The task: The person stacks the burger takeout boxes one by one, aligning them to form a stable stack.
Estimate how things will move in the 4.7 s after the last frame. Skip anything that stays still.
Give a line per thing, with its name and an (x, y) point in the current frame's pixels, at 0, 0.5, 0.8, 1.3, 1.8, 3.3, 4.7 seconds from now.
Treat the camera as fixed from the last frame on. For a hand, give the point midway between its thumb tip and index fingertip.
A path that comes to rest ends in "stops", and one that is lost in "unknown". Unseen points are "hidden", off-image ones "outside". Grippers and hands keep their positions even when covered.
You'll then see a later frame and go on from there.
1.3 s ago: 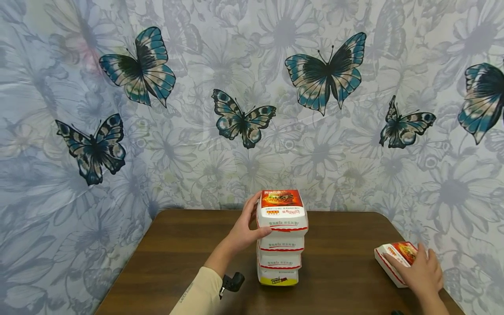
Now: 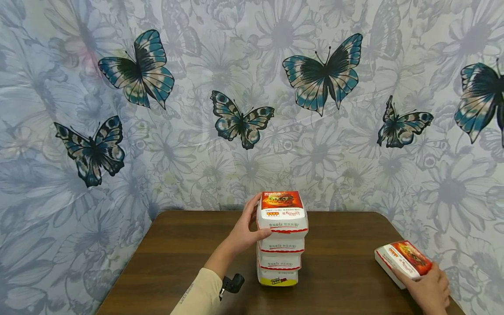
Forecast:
red and white burger box: (402, 262) (397, 259) (387, 242) (366, 206) (342, 188) (287, 187) (285, 188)
left hand: (267, 211) (266, 211) (265, 211) (266, 211) (266, 212) (267, 210) (256, 192)
right hand: (419, 268) (411, 262) (402, 245) (380, 208) (356, 188) (299, 185) (296, 183)

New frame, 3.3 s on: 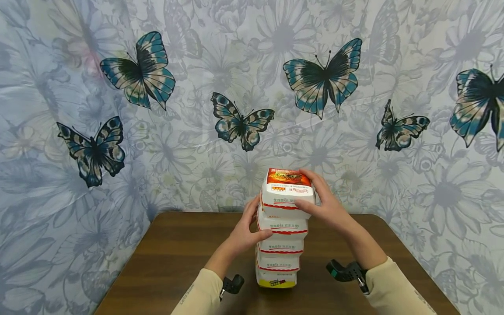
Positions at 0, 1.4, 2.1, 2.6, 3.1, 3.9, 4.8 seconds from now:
left hand: (267, 212) (256, 193) (267, 178) (268, 179) (268, 179) (267, 179) (272, 183)

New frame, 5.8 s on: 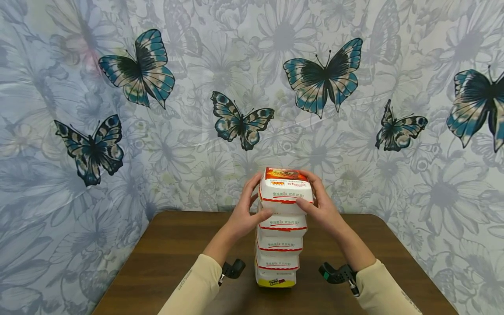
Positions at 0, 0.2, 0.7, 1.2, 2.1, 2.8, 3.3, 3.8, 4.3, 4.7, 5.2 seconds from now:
left hand: (266, 191) (263, 199) (264, 227) (265, 234) (264, 236) (261, 213) (267, 210) stops

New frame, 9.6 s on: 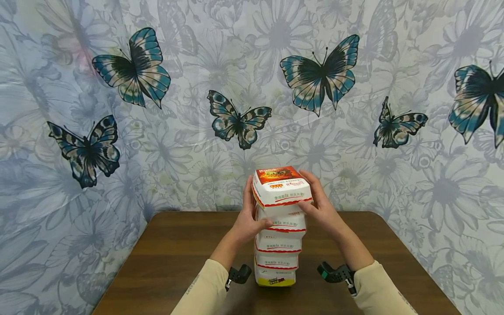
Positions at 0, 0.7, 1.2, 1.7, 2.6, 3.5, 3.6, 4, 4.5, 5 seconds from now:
right hand: (301, 187) (299, 188) (298, 189) (297, 191) (297, 195) (301, 199) stops

